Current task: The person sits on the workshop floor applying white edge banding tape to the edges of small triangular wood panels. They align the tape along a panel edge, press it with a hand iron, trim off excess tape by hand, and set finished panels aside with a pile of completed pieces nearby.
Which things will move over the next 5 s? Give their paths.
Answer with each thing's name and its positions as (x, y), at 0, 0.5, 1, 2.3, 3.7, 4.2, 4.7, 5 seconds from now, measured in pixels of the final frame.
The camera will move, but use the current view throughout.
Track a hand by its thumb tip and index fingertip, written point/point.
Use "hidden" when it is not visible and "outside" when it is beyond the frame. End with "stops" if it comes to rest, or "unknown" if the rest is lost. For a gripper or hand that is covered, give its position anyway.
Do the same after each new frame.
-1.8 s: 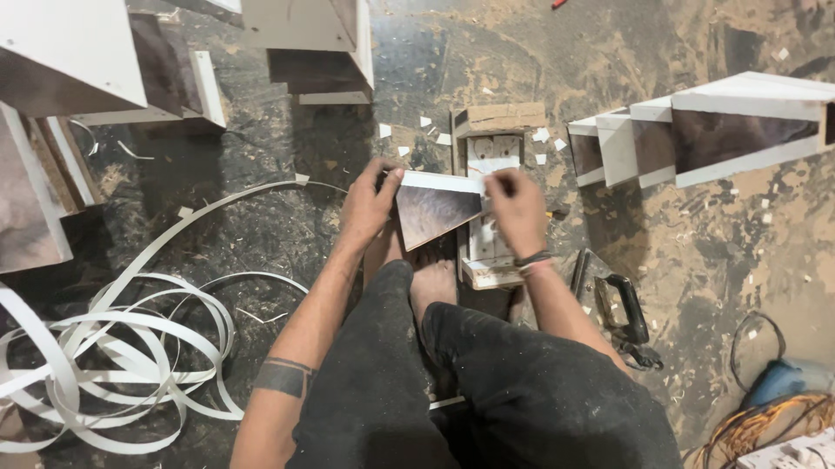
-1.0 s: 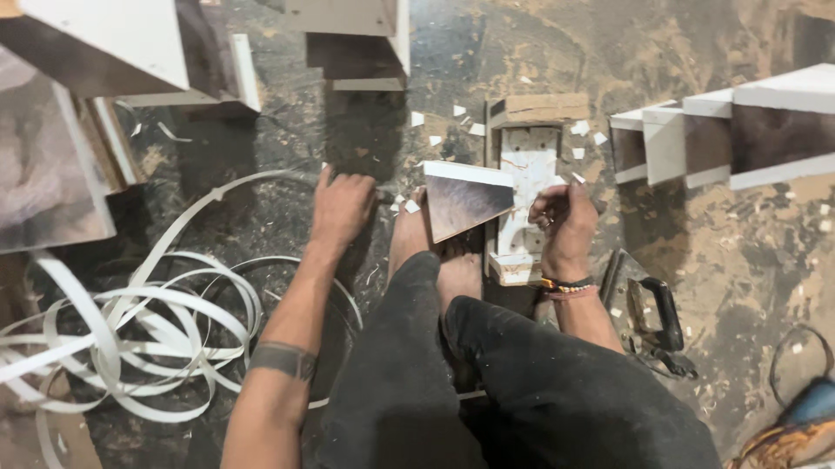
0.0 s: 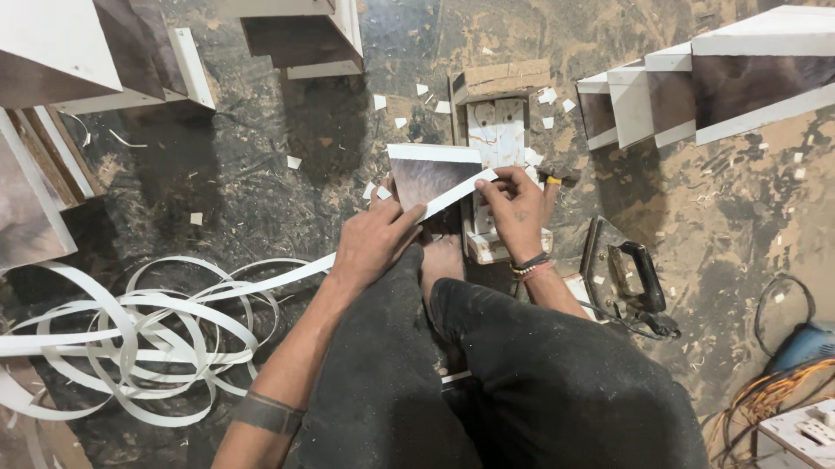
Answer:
tapered wood panel piece with brown marbled and white faces: (431, 176) (429, 178) (434, 179) (423, 190) (408, 195) stops
long white edge banding tape: (144, 332) (146, 341) (151, 348) (128, 368) (128, 355) stops
hand iron with black handle: (626, 279) (626, 279) (626, 279) (524, 245) (420, 252) (409, 260) stops
left hand: (416, 232)/(421, 208) (414, 232)/(414, 216) (427, 230)/(444, 206) (411, 236)/(433, 220) (370, 243)/(371, 240) (367, 247)/(367, 242) (370, 247)/(365, 244) (366, 257)/(366, 251)
right hand: (481, 184)/(488, 178) (480, 188)/(484, 179) (484, 192)/(495, 180) (519, 237)/(532, 222) (403, 257)/(429, 229) (388, 262)/(416, 247) (389, 264)/(416, 250) (389, 265)/(420, 256)

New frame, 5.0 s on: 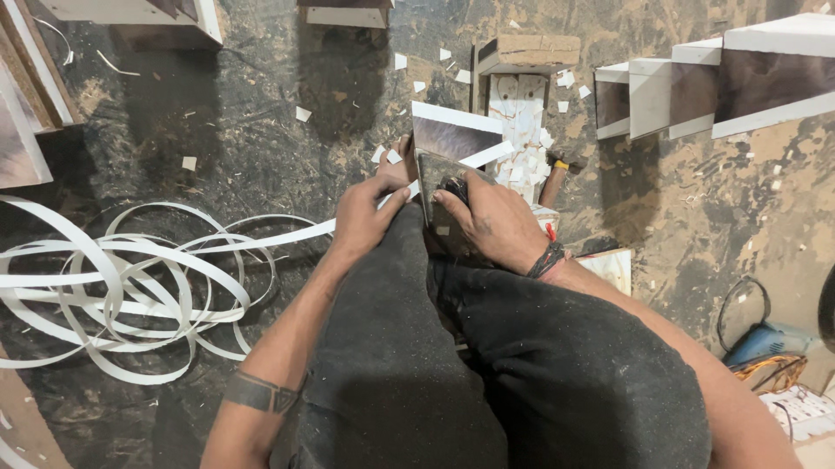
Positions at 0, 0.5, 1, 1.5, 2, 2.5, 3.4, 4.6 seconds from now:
tapered wood panel piece with brown marbled and white faces: (454, 134) (454, 134) (450, 135) (473, 141) (486, 132) (472, 133) (493, 120) (467, 143)
long white edge banding tape: (130, 287) (128, 285) (160, 274) stops
hand iron with black handle: (451, 202) (453, 201) (491, 195) (575, 207) (632, 254) (635, 268) stops
left hand: (407, 192)/(404, 188) (386, 195)/(381, 178) (422, 192)/(416, 181) (445, 194)/(439, 183) (478, 182)/(476, 166) (465, 180)/(461, 167) (442, 165)/(441, 151) (448, 182)/(440, 174)
right hand: (441, 194)/(469, 192) (445, 197)/(472, 191) (488, 186)/(514, 182) (593, 169)/(605, 176) (663, 235)/(660, 239) (512, 166)/(512, 144) (408, 106)/(412, 70) (524, 145)/(521, 147)

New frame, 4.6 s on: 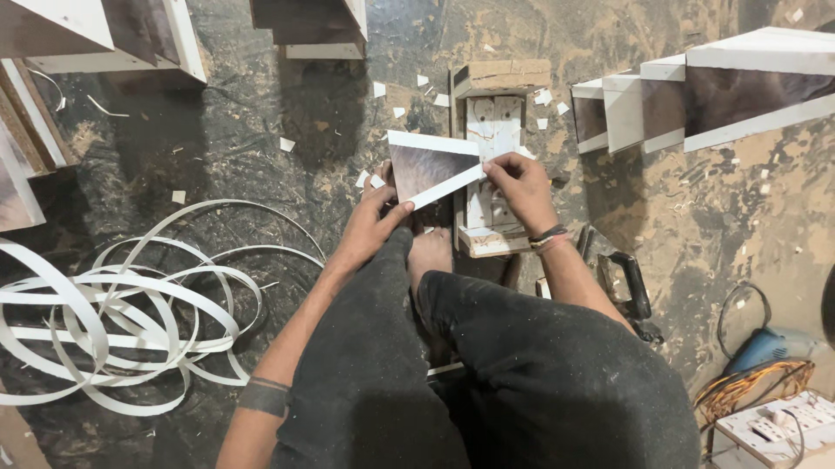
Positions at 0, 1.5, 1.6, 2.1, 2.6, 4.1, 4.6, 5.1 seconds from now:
tapered wood panel piece with brown marbled and white faces: (431, 165) (429, 164) (413, 162) (422, 159) (435, 173) (426, 186) (423, 185) (418, 203)
left hand: (409, 205)/(403, 197) (409, 206)/(400, 197) (409, 206)/(399, 196) (411, 201)/(403, 187) (410, 225)/(406, 207) (390, 196)/(398, 202) (388, 196)/(396, 203) (370, 196)/(386, 193)
right hand: (483, 167)/(482, 168) (483, 157)/(490, 154) (426, 170)/(429, 145) (434, 132)/(461, 80) (480, 193)/(489, 172) (465, 206)/(477, 177) (462, 204)/(473, 173) (458, 228)/(469, 175)

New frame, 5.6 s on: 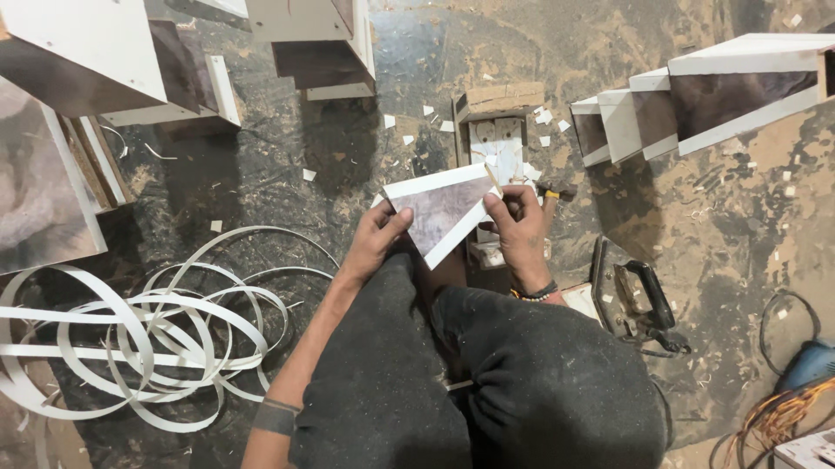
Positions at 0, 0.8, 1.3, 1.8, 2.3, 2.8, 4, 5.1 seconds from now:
tapered wood panel piece with brown marbled and white faces: (441, 211) (455, 225) (467, 241) (468, 247) (468, 250) (463, 222) outside (764, 79)
left hand: (405, 214)/(416, 206) (416, 237)/(426, 227) (435, 256)/(442, 248) (424, 252)/(443, 246) (422, 239)/(444, 246) (441, 258)/(445, 245) (456, 265)/(471, 247) (430, 234)/(438, 225)
right hand: (489, 198)/(498, 192) (496, 260)/(534, 209) (524, 276)/(551, 229) (542, 269)/(550, 240) (521, 301)/(541, 218) (516, 269)/(533, 217) outside outside

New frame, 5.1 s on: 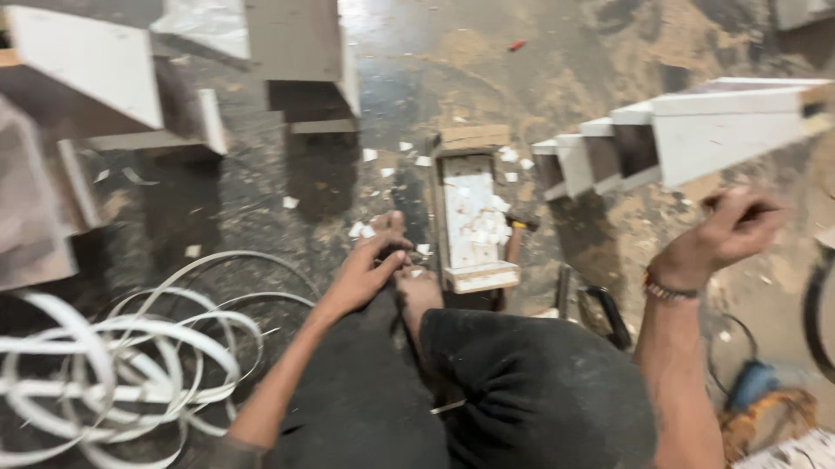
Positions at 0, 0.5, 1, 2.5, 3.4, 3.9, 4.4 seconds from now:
long white edge banding tape: (117, 365) (117, 365) (95, 287) (203, 242) (227, 264) (214, 212) (260, 179)
tapered wood panel piece with white screwed face: (298, 39) (298, 39) (285, 8) (418, 189) (418, 189) (424, 189) (428, 181)
left hand: (401, 254)/(408, 247) (290, 266)/(300, 240) (284, 235)/(278, 220) (314, 220)/(316, 202) (143, 248)/(89, 181) (418, 186)/(426, 166) (421, 166)/(427, 147)
right hand: (731, 188)/(726, 199) (370, 90)/(385, 87) (294, 6)/outside (525, 181)/(527, 183) (499, 189)/(497, 189) (461, 175)/(460, 170) (460, 162)/(462, 156)

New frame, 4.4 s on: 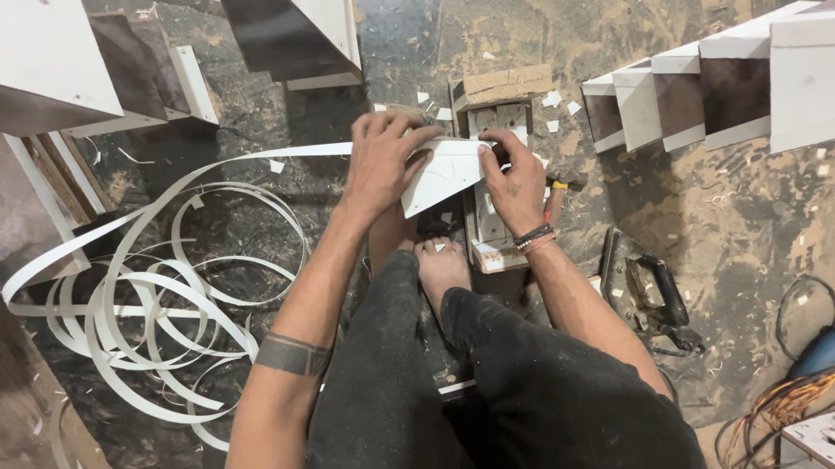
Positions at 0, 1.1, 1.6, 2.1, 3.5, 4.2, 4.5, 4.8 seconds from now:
long white edge banding tape: (157, 293) (268, 289) (257, 292) (162, 326) (122, 330) (126, 331) (123, 339) (127, 340)
hand iron with black handle: (646, 292) (646, 292) (646, 292) (631, 288) (443, 164) (425, 160) (425, 158) (431, 162)
tapered wood panel piece with white screwed face: (441, 172) (447, 193) (452, 191) (445, 185) (405, 184) (404, 202) stops
left hand: (430, 156)/(437, 131) (429, 174)/(440, 165) (438, 170)/(445, 162) (422, 160)/(444, 149) (385, 157)/(381, 142) (379, 144)/(372, 140) (379, 137)/(375, 132) (391, 131)/(379, 105)
right hand: (482, 147)/(485, 136) (681, 361)/(724, 342) (691, 379)/(716, 367) (637, 268)/(647, 258) (411, 140)/(442, 133) (392, 124)/(425, 119) (391, 124)/(424, 117) (397, 124)/(429, 123)

